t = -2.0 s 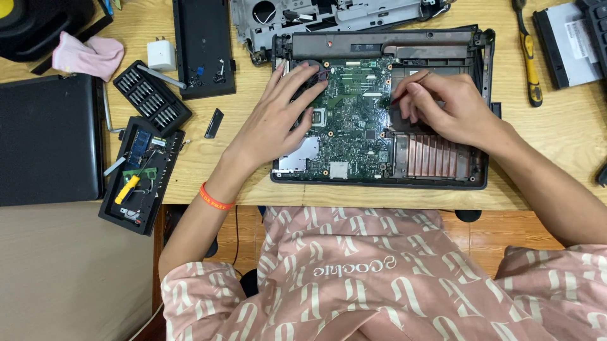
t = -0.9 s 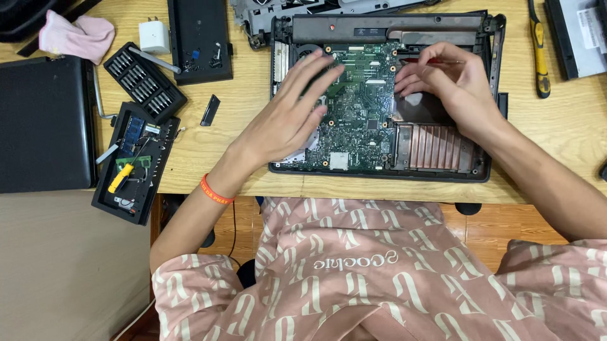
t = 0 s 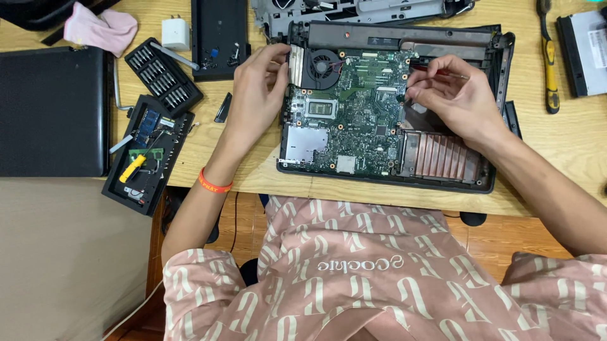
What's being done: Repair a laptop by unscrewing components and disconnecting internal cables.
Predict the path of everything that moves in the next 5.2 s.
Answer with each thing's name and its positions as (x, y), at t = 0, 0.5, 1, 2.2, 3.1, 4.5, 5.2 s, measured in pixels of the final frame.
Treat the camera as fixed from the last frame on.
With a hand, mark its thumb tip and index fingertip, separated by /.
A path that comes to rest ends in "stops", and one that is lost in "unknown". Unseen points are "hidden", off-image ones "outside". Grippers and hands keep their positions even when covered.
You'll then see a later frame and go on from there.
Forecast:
red precision screwdriver: (434, 70) (428, 70) (387, 57) (400, 60) (328, 65) (316, 74) hidden
left hand: (285, 66)/(290, 49) (288, 83)/(286, 46) (331, 70)/(325, 58) (334, 70)/(325, 61) (318, 70)/(309, 58) (315, 72)/(308, 57) (310, 70)/(306, 56)
right hand: (416, 94)/(428, 80) (433, 73)/(424, 70) (383, 59)/(377, 61) (387, 61)/(383, 70) (321, 74)/(323, 72) (313, 89)/(313, 83) (310, 90)/(312, 83)

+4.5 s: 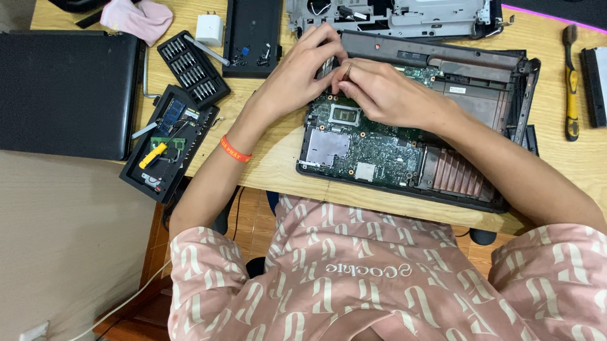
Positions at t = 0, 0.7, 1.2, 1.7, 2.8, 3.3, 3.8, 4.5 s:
red precision screwdriver: (345, 76) hidden hidden (439, 77) (449, 67) (464, 48) (467, 46) (459, 61)
left hand: (343, 74)/(338, 59) (338, 72)/(337, 58) (340, 74)/(339, 62) (341, 72)/(339, 65) (347, 70)/(350, 59) (348, 73)/(353, 59) (357, 93)/(358, 78) (342, 139)/(344, 110)
right hand: (340, 90)/(341, 84) (336, 91)/(338, 85) (348, 85)/(339, 81) (435, 111)/(426, 85) (432, 104)/(432, 65) (448, 75)/(440, 51) (451, 72)/(441, 48) (447, 85)/(436, 65)

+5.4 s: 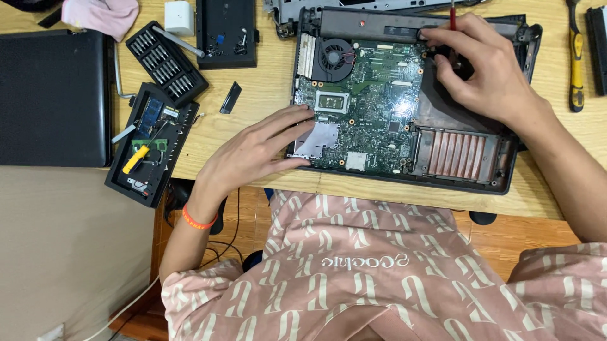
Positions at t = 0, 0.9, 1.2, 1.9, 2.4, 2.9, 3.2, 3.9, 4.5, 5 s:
red precision screwdriver: (452, 24) (452, 80) (447, 75) (441, 67) (437, 78) (437, 79) (436, 79) (447, 71) (443, 88) (418, 125)
left hand: (303, 168)/(311, 124) (305, 159)/(315, 132) (302, 153)/(311, 126) (328, 155)/(334, 118) (326, 145)/(339, 116) (326, 144)/(339, 116) (325, 145)/(339, 117) (330, 154)/(340, 116) (337, 184)/(344, 117) (337, 183)/(340, 118)
right hand: (438, 58)/(431, 35) (447, 87)/(444, 56) (446, 83)/(437, 59) (437, 90)/(437, 83) (428, 91)/(426, 83) (429, 93)/(427, 84) (430, 93)/(426, 85) (440, 86)/(433, 81) (442, 87)/(438, 102) (419, 139)/(411, 138)

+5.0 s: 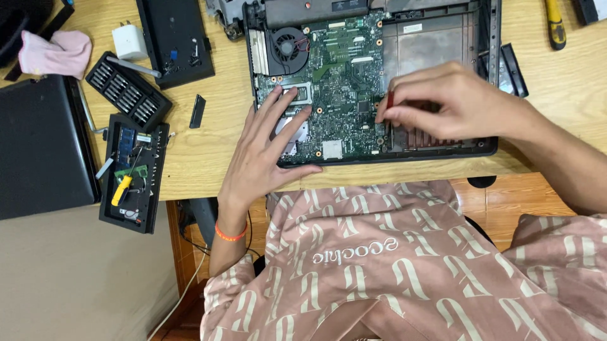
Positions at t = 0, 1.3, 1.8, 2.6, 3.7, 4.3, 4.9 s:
red precision screwdriver: (390, 102) (406, 98) (382, 116) (377, 114) (376, 124) (382, 121) (389, 110)
left hand: (321, 177)/(309, 110) (318, 177)/(307, 113) (319, 177)/(310, 112) (318, 169)/(307, 105) (346, 147)/(348, 115) (352, 156)/(346, 114) (361, 151)/(351, 116)
right hand: (393, 117)/(385, 116) (407, 95)/(402, 96) (382, 131)/(386, 114) (378, 129)/(378, 113) (378, 137)/(374, 127) (381, 135)/(379, 125) (387, 129)/(388, 120)

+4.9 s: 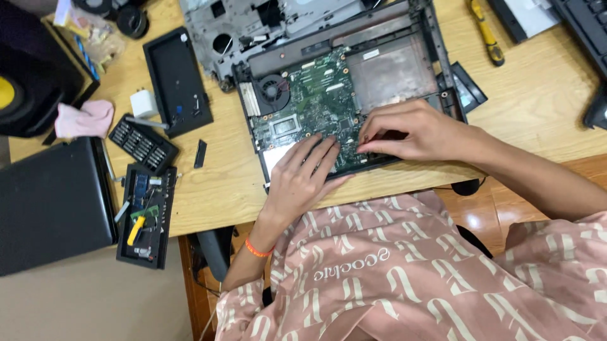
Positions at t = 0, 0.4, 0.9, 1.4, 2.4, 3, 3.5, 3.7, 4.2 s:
left hand: (349, 177)/(335, 147) (348, 178)/(335, 145) (355, 161)/(351, 134) (364, 158)/(367, 147) (369, 157)/(361, 145) (339, 132)/(343, 131) (341, 138)/(346, 131) stops

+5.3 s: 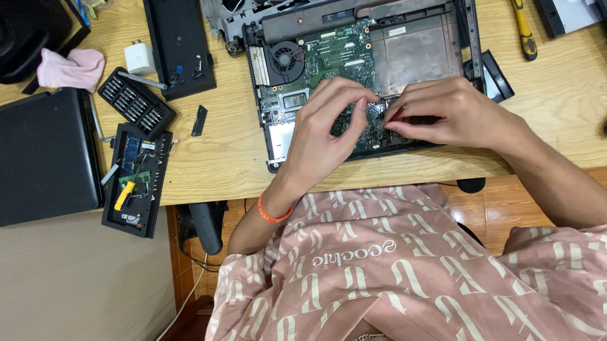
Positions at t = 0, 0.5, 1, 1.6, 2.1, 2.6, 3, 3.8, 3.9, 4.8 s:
left hand: (365, 103)/(370, 98) (365, 104)/(370, 96) (375, 110)/(380, 100) (384, 128)/(388, 113) (386, 132)/(385, 115) (388, 132)/(398, 118) (397, 137)/(388, 124) (399, 136)/(391, 124) (399, 138)/(390, 125) (396, 141)/(378, 130)
right hand: (393, 130)/(390, 121) (393, 132)/(391, 123) (392, 131)/(388, 121) (390, 136)/(381, 123) (387, 135)/(377, 125) (390, 141)/(380, 127) (391, 138)/(396, 123) stops

